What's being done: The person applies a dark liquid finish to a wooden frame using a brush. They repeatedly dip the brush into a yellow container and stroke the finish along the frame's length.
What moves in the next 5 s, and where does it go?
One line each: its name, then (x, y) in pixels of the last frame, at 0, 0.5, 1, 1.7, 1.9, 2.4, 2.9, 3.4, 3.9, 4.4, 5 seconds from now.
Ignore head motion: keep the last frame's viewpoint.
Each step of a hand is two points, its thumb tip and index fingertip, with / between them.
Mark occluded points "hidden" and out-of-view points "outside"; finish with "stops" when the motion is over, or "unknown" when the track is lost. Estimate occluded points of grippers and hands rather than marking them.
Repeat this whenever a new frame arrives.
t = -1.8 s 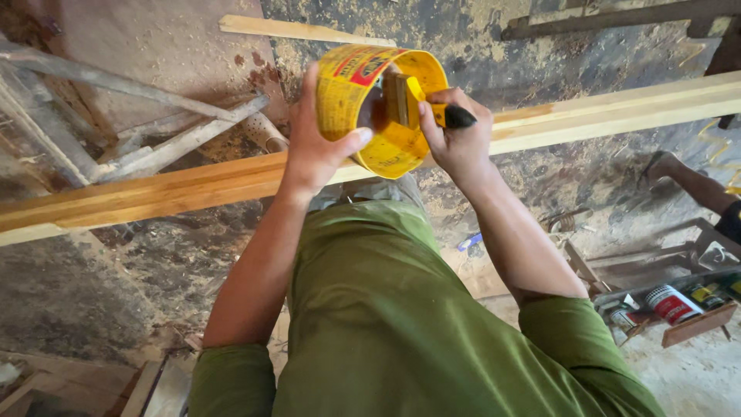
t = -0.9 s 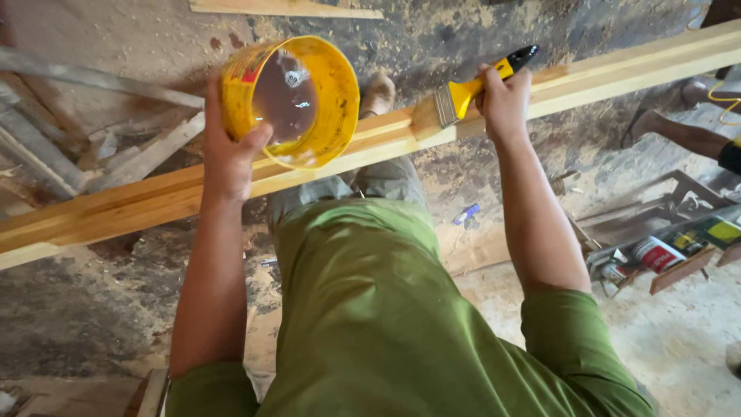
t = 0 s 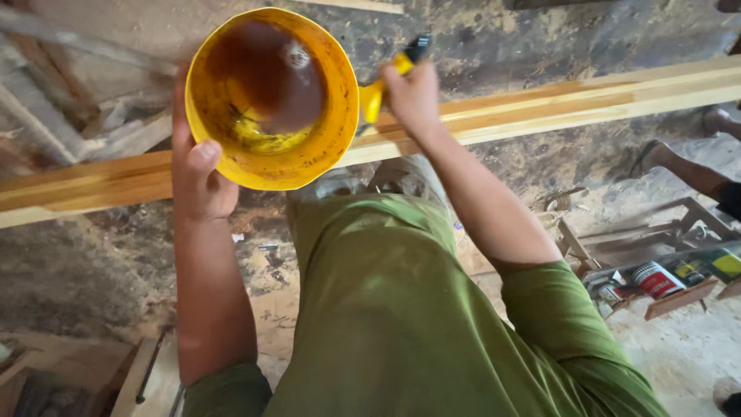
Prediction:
yellow plastic container: (272, 100) (216, 95) (380, 68) (547, 59) (544, 47) (594, 31) outside outside outside (596, 27) (624, 18)
yellow and black paintbrush: (380, 88) (584, 71) (526, 74) (521, 46) (644, 44) (625, 39) outside outside outside (712, 62) (656, 52)
left hand: (217, 146)/(203, 63) (152, 137)/(145, 58) (340, 100)/(326, 27) (536, 91)/(492, 33) (537, 74)/(486, 14) (597, 41)/outside outside outside outside (606, 54)/(519, 6) (621, 50)/outside
right hand: (390, 67)/(393, 84) (584, 56)/(593, 62) (536, 52)/(545, 62) (540, 27)/(547, 34) (632, 33)/(651, 35) (638, 26)/(633, 43) outside outside outside outside (683, 30)/(674, 51)

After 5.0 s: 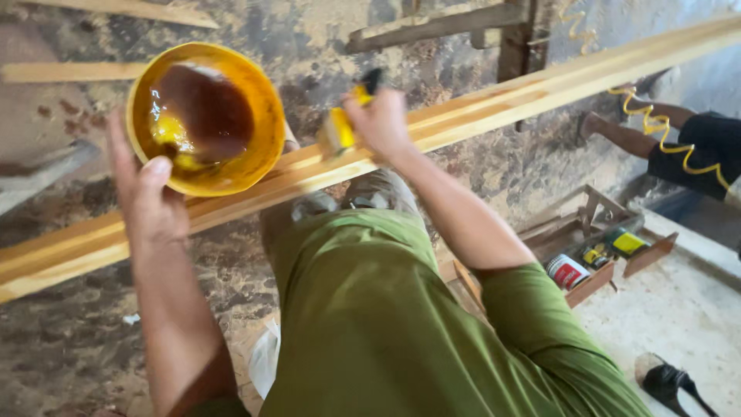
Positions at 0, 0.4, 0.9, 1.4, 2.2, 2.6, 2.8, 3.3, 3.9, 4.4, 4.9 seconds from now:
yellow plastic container: (206, 119) (329, 79) (361, 70) (345, 74) (497, 26) (569, 8) (585, 12) (640, 8) (621, 34) (550, 63) (465, 81)
yellow and black paintbrush: (350, 116) (620, 49) (419, 66) (544, 46) (667, 22) (530, 34) (648, 20) (672, 28) (590, 42) (727, 17) (457, 72)
left hand: (165, 164)/(120, 106) (307, 124)/(276, 74) (330, 120)/(327, 87) (310, 119)/(292, 71) (486, 56)/(450, 15) (569, 36)/(523, 4) (589, 36)/(537, 1) (655, 22)/outside (637, 53)/(575, 15) (554, 89)/(483, 41) (463, 136)/(419, 85)
right hand: (361, 95)/(370, 112) (616, 37)/(623, 40) (425, 51)/(428, 63) (547, 30)/(559, 19) (667, 7)/(670, 20) (554, 27)/(557, 34) (649, 4)/(654, 11) (654, 19)/(655, 23) (599, 21)/(598, 29) (731, 2)/outside (456, 74)/(453, 75)

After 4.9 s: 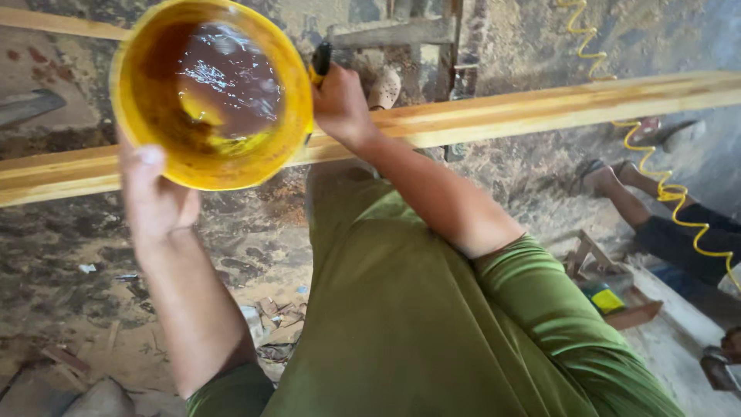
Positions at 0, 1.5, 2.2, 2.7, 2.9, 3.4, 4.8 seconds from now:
yellow plastic container: (212, 90) outside (708, 14) (692, 23) (685, 27) (693, 26) (669, 48)
yellow and black paintbrush: (315, 83) outside outside outside (692, 24) (734, 39) outside
left hand: (164, 151)/(161, 86) (740, 3)/outside (709, 22)/outside (698, 34)/outside (695, 37)/outside (703, 36)/outside (681, 63)/(604, 10)
right hand: (308, 85)/(316, 85) outside outside (738, 33)/(738, 37) (691, 14)/(702, 18) (730, 30)/(729, 31) outside

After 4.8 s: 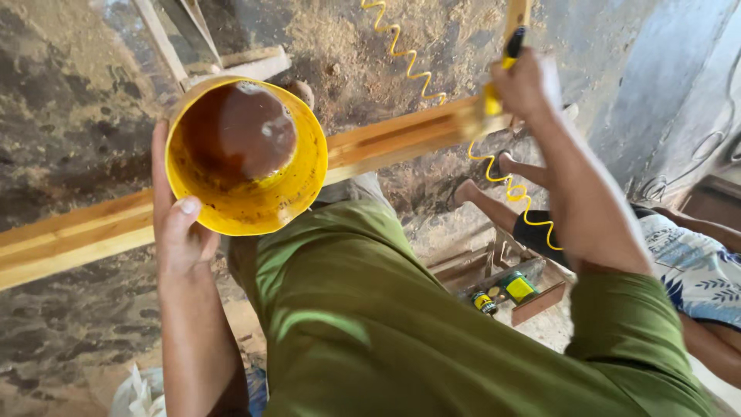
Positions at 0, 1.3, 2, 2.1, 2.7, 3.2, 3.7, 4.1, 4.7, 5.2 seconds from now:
yellow plastic container: (247, 155) (232, 167) outside outside outside (57, 201) (196, 185) outside outside outside
yellow and black paintbrush: (498, 88) (442, 97) (165, 153) (217, 153) (235, 127) (345, 123) (487, 74) (272, 141) outside (250, 183)
left hand: (194, 200)/(166, 121) (180, 214)/(165, 136) outside outside outside outside (125, 228)/(149, 175) outside outside outside
right hand: (489, 66)/(502, 71) (417, 76)/(434, 69) (190, 153)/(212, 157) (216, 136)/(240, 144) (228, 111)/(253, 116) (350, 122)/(350, 117) (480, 69)/(492, 63) (260, 143)/(277, 139) outside (247, 176)/(262, 177)

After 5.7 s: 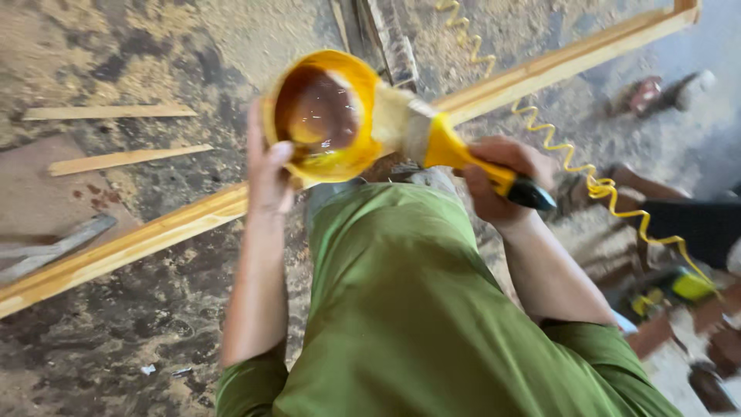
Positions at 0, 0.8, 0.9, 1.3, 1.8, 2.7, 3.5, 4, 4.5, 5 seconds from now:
yellow plastic container: (325, 116) (552, 88) (556, 90) (569, 106) (510, 141) (467, 183) (320, 278) (281, 299) (288, 281) (314, 269)
yellow and black paintbrush: (454, 151) (677, 74) (675, 70) (695, 33) outside (694, 63) (514, 146) (419, 182) (333, 229) (380, 280)
left hand: (288, 147)/(255, 97) (540, 113)/(491, 78) (546, 111)/(497, 73) (563, 134)/(521, 91) (503, 173)/(481, 143) (455, 225)/(440, 190) (301, 322)/(274, 274) (256, 343)/(235, 298) (267, 321)/(241, 286) (302, 294)/(261, 261)
right hand: (469, 159)/(478, 148) (700, 78)/(701, 80) (695, 70)/(698, 71) (685, 51)/(679, 49) outside (695, 61)/(687, 62) (508, 155)/(510, 153) (425, 181)/(426, 181) (343, 237)/(345, 234) (389, 280)/(391, 274)

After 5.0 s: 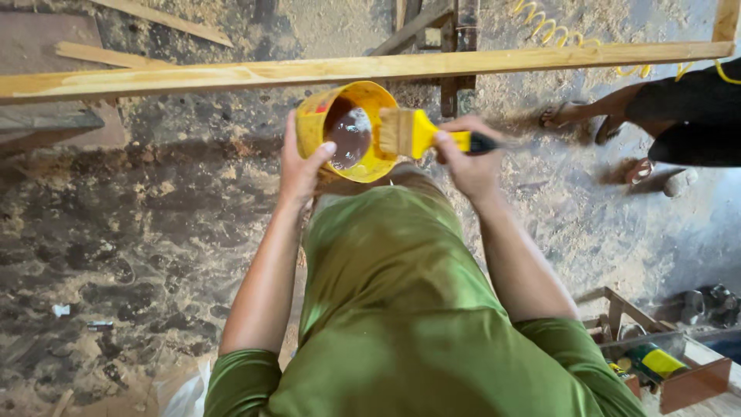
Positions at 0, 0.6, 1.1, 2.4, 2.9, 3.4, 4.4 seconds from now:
yellow plastic container: (350, 131) (368, 134) (300, 130) (125, 182) (83, 170) outside outside
yellow and black paintbrush: (431, 137) (414, 129) (394, 98) (349, 80) (268, 74) (66, 105) outside
left hand: (331, 146)/(294, 107) (359, 151)/(310, 114) (266, 151)/(245, 127) (73, 213)/(84, 183) (18, 197)/(38, 165) outside outside
right hand: (442, 134)/(444, 133) (416, 125)/(420, 125) (411, 92)/(412, 94) (356, 75)/(359, 75) (263, 83)/(265, 84) (80, 115)/(86, 106) outside

